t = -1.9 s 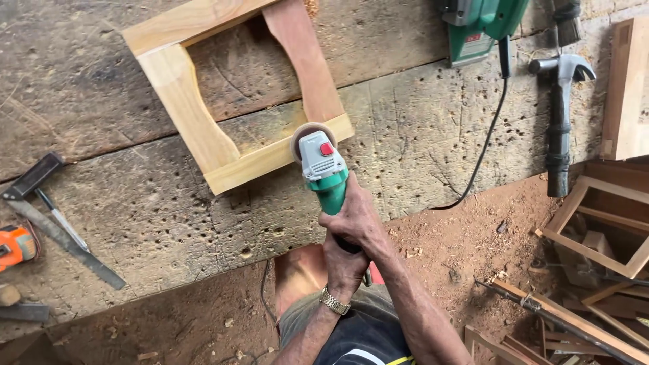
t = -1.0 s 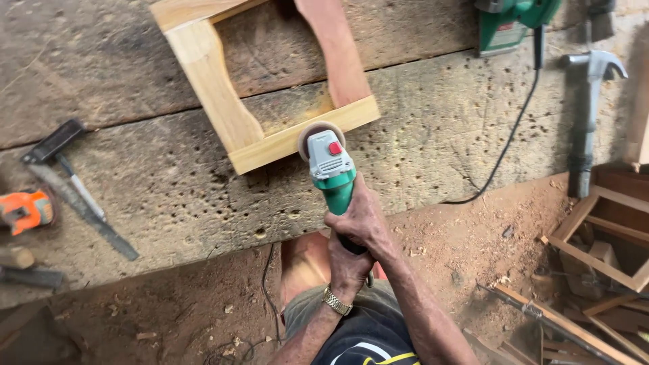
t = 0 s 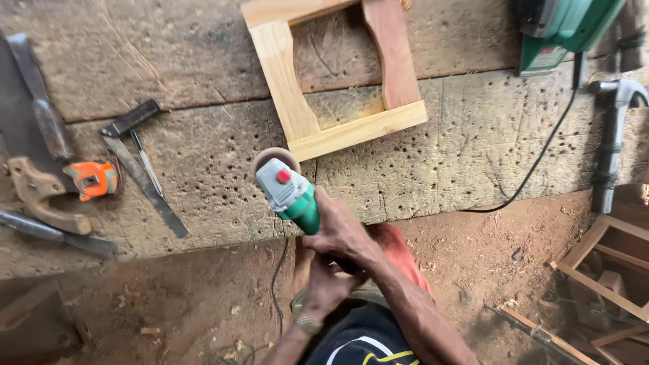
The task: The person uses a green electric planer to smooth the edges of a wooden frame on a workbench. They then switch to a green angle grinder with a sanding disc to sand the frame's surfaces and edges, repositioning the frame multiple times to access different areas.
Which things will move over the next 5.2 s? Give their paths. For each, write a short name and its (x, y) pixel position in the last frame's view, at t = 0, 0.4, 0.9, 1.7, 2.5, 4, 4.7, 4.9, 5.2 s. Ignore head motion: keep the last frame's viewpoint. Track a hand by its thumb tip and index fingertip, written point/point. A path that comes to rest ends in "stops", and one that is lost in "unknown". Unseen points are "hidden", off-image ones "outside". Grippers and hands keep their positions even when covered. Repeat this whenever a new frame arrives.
green angle grinder: (298, 205) (456, 188) (442, 179) (293, 198) (320, 191) (338, 181) (355, 170) (374, 161) (394, 160)
wooden frame with one reddish rail: (335, 63) (343, 62) (314, 87) stops
left hand: (358, 260)/(348, 240) (291, 102)/(327, 86) (359, 167)/(348, 130) (343, 244)/(313, 226) (361, 240)/(338, 222) (387, 230)/(358, 213) (400, 223)/(371, 206) (415, 219)/(385, 198) (427, 216)/(395, 193)
right hand: (308, 237)/(315, 200) (420, 216)/(452, 183) (412, 203)/(436, 175) (290, 226)/(307, 198) (316, 214)/(332, 192) (337, 209)/(351, 182) (352, 197)/(369, 174) (368, 190)/(386, 168) (385, 186)/(403, 158)

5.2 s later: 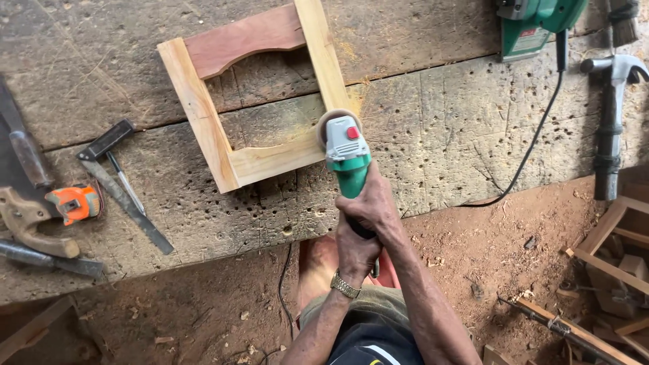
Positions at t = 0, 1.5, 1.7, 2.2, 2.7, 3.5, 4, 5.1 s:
green angle grinder: (350, 167) (242, 214) (256, 200) (314, 181) (355, 175) (295, 212) (251, 225) (335, 200)
left hand: (386, 225)/(355, 201) (316, 242)/(291, 227) (317, 242)/(291, 226) (363, 235)/(335, 215) (390, 231)/(356, 205) (343, 259)/(316, 239) (313, 265)/(285, 248) (381, 255)/(353, 231)
right hand: (340, 196)/(360, 164) (247, 245)/(256, 213) (257, 232)/(269, 203) (311, 211)/(329, 186) (343, 201)/(362, 171) (289, 240)/(301, 204) (253, 257)/(266, 220) (329, 231)/(346, 198)

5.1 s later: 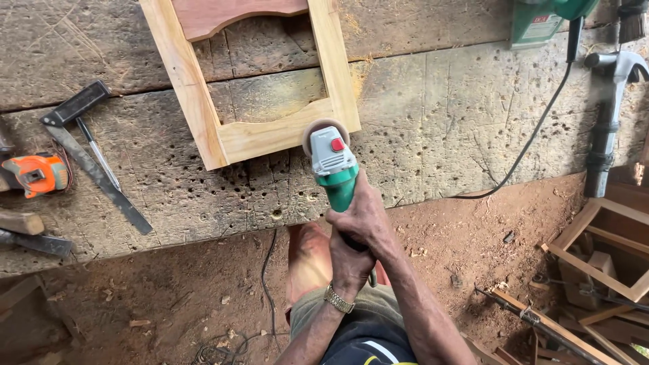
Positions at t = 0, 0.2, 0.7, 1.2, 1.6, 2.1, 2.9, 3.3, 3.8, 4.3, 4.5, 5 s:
green angle grinder: (337, 178) (345, 177) (368, 163) (335, 154) (316, 162) (288, 171) (228, 185) (208, 193) (266, 172) (321, 160) (337, 160) (466, 222)
wooden frame with one reddish rail: (256, 69) (256, 69) (256, 69) (256, 69) (256, 69) (256, 69) (256, 69) (256, 69) (256, 69) (256, 69) (256, 69) (244, 60)
left hand: (383, 237)/(354, 212) (391, 237)/(360, 211) (403, 225)/(368, 196) (376, 214)/(342, 188) (365, 219)/(333, 197) (343, 221)/(315, 205) (294, 229)/(269, 215) (280, 234)/(255, 218) (318, 225)/(288, 204) (365, 219)/(338, 198) (375, 219)/(347, 193) (183, 125)/(196, 109)
right hand: (330, 210)/(349, 177) (338, 208)/(357, 173) (354, 191)/(375, 157) (326, 185)/(343, 149) (310, 192)/(328, 161) (287, 203)/(301, 170) (226, 216)/(240, 183) (211, 228)/(224, 193) (262, 202)/(281, 174) (313, 188)/(333, 161) (328, 187)/(350, 156) (423, 233)/(459, 208)

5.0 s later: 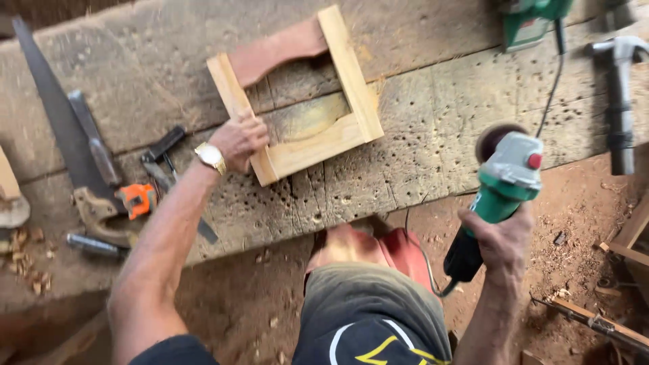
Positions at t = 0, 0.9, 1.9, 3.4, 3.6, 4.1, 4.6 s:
green angle grinder: (500, 197) (304, 204) (335, 190) (325, 199) (405, 180) (506, 186) (519, 181)
wooden frame with one reddish rail: (296, 98) (291, 104) (291, 104) (291, 104) (291, 104) (295, 108) (288, 58)
left hand: (252, 153)/(261, 140) (350, 267)/(333, 238) (369, 246)/(349, 224) (339, 265)/(324, 231) (336, 192)/(311, 161) (320, 175)/(295, 147) (267, 46)/outside
right hand: (462, 211)/(491, 187) (297, 230)/(313, 200) (325, 214)/(346, 189) (321, 228)/(336, 198) (381, 206)/(407, 174) (464, 197)/(502, 171) (475, 192)/(510, 168)

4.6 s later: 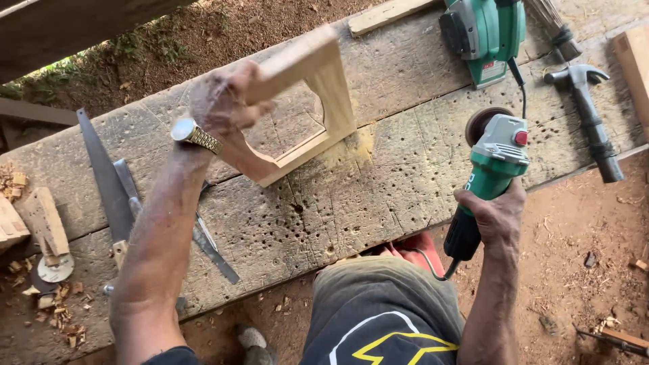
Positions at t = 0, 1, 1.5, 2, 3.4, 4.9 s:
green angle grinder: (492, 175) (426, 168) (414, 166) (467, 187) (600, 320) hidden
wooden frame with one reddish rail: (286, 114) (273, 163) (274, 166) (309, 176) (442, 147) hidden
left hand: (270, 108)/(254, 78) (234, 212)/(221, 173) (252, 218)/(231, 186) (290, 226)/(277, 218) (358, 194)/(343, 185) (120, 310)/(129, 322)
right hand: (457, 192)/(482, 167) (400, 189)/(419, 163) (391, 189)/(406, 163) (438, 202)/(463, 181) (584, 306)/(586, 309) unknown

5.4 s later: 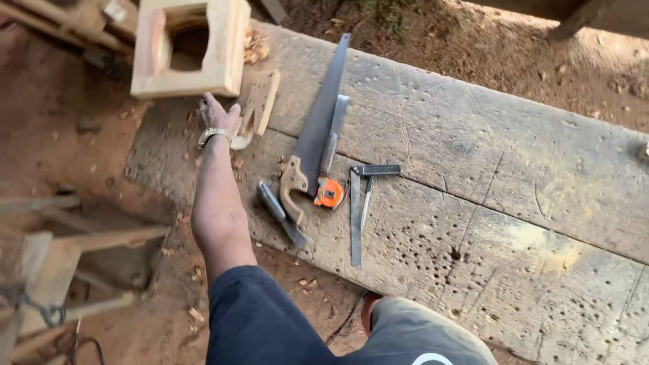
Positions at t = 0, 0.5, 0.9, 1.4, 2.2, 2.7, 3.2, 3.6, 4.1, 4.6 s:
wooden frame with one reddish rail: (186, 43) (171, 95) (345, 138) (570, 340) (520, 328) (534, 322) (515, 313) (521, 311) (527, 319) (527, 319)
left hand: (241, 105)/(210, 91) (326, 104)/(308, 80) (490, 239)/(489, 209) outside outside/(539, 352) outside/(511, 358) (454, 360)/(450, 337) (469, 359)/(463, 340) outside outside

